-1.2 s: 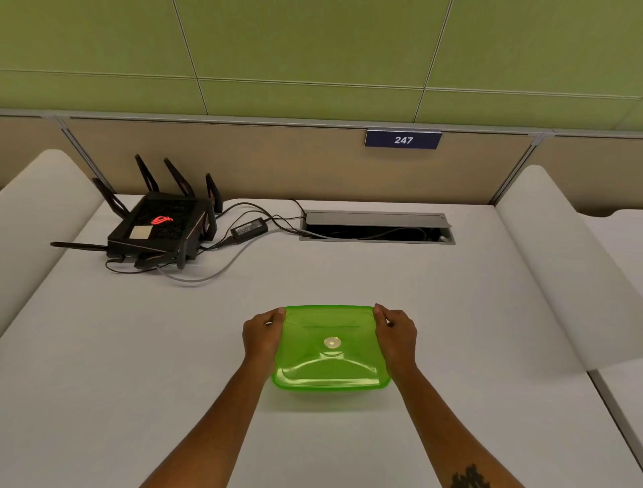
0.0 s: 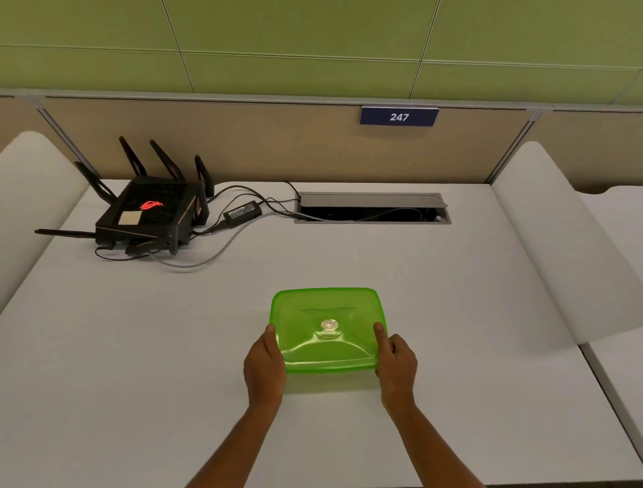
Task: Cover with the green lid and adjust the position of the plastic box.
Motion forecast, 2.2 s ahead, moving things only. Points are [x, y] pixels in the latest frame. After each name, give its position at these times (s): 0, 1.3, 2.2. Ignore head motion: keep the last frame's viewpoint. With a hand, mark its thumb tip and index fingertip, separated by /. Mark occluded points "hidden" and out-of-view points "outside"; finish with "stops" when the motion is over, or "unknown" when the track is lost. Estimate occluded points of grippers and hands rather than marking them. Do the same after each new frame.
clear plastic box with green lid: [329, 333] [324, 265] [322, 232]
left hand: [265, 329]/[276, 338] [274, 272]/[273, 288] [278, 233]/[281, 246]
right hand: [377, 326]/[394, 359] [376, 270]/[374, 272] [367, 243]/[366, 242]

